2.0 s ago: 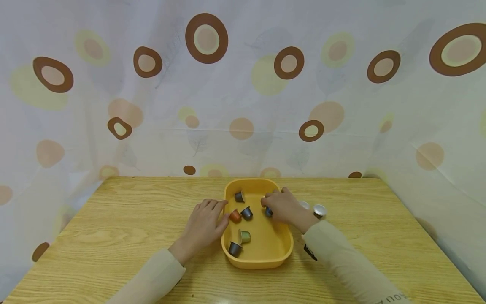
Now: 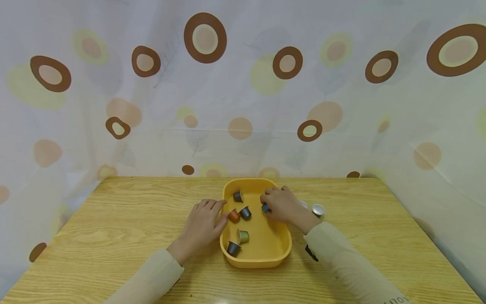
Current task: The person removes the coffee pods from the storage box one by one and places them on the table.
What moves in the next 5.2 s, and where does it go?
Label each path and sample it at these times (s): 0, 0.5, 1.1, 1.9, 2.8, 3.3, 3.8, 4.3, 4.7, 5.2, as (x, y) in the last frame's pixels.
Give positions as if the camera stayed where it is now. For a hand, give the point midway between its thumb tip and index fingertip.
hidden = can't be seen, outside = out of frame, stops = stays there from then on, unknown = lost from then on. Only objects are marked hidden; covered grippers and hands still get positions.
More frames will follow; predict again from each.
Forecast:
dark blue coffee pod: (267, 208) (265, 204) (271, 200) (291, 195) (293, 208) (292, 213) stops
right hand: (268, 206) (268, 204) (271, 198) (288, 193) (293, 206) (291, 210) (290, 213) (290, 215) (290, 214) (291, 207)

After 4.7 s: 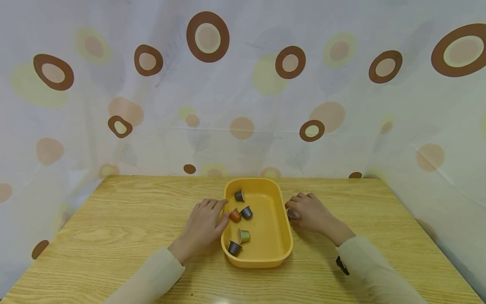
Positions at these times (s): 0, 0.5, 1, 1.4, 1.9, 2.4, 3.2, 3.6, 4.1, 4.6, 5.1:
right hand: (292, 214) (293, 207) (292, 201) (285, 201) (273, 210) (263, 217) (248, 229) (245, 232) stops

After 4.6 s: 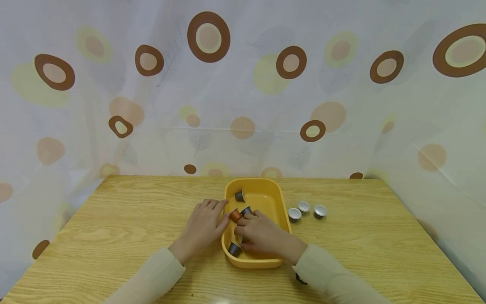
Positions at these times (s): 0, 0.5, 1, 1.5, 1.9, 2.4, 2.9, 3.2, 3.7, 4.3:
olive green coffee pod: (242, 239) (243, 238) (243, 236) (246, 232) (250, 227) (256, 221) (263, 214) (269, 209) (280, 203) (294, 203)
right hand: (244, 238) (245, 235) (246, 233) (248, 230) (251, 224) (258, 219) (265, 213) (270, 209) (281, 203) (294, 203)

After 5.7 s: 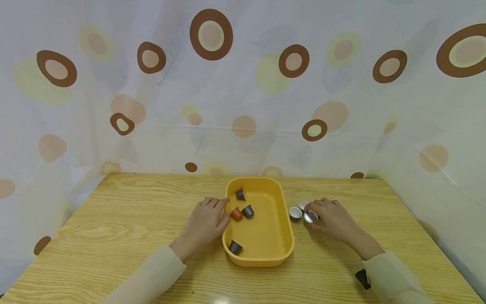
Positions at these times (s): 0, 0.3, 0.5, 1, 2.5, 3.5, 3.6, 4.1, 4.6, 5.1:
right hand: (310, 216) (310, 216) (310, 217) (310, 217) (308, 210) (285, 211) (283, 212) (268, 220) (258, 228) (248, 235)

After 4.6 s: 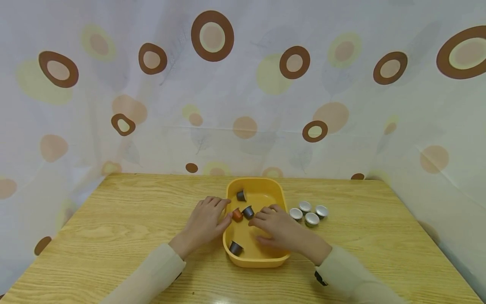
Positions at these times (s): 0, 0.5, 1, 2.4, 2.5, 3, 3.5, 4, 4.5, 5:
black coffee pod: (236, 248) (236, 248) (236, 248) (236, 248) (236, 248) (237, 247) (240, 245) (246, 241) (256, 233) (266, 224)
right hand: (258, 229) (249, 236) (243, 241) (242, 244) (241, 245) (241, 245) (243, 242) (250, 238) (259, 231) (269, 223)

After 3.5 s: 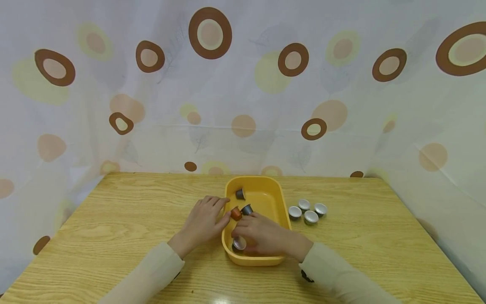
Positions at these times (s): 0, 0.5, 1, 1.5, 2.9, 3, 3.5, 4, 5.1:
black coffee pod: (239, 244) (245, 239) (255, 232) (265, 223) (298, 203) (300, 205) (302, 217) (303, 222) (302, 225)
right hand: (242, 241) (249, 236) (258, 230) (268, 222) (300, 203) (301, 205) (304, 216) (304, 221) (303, 224)

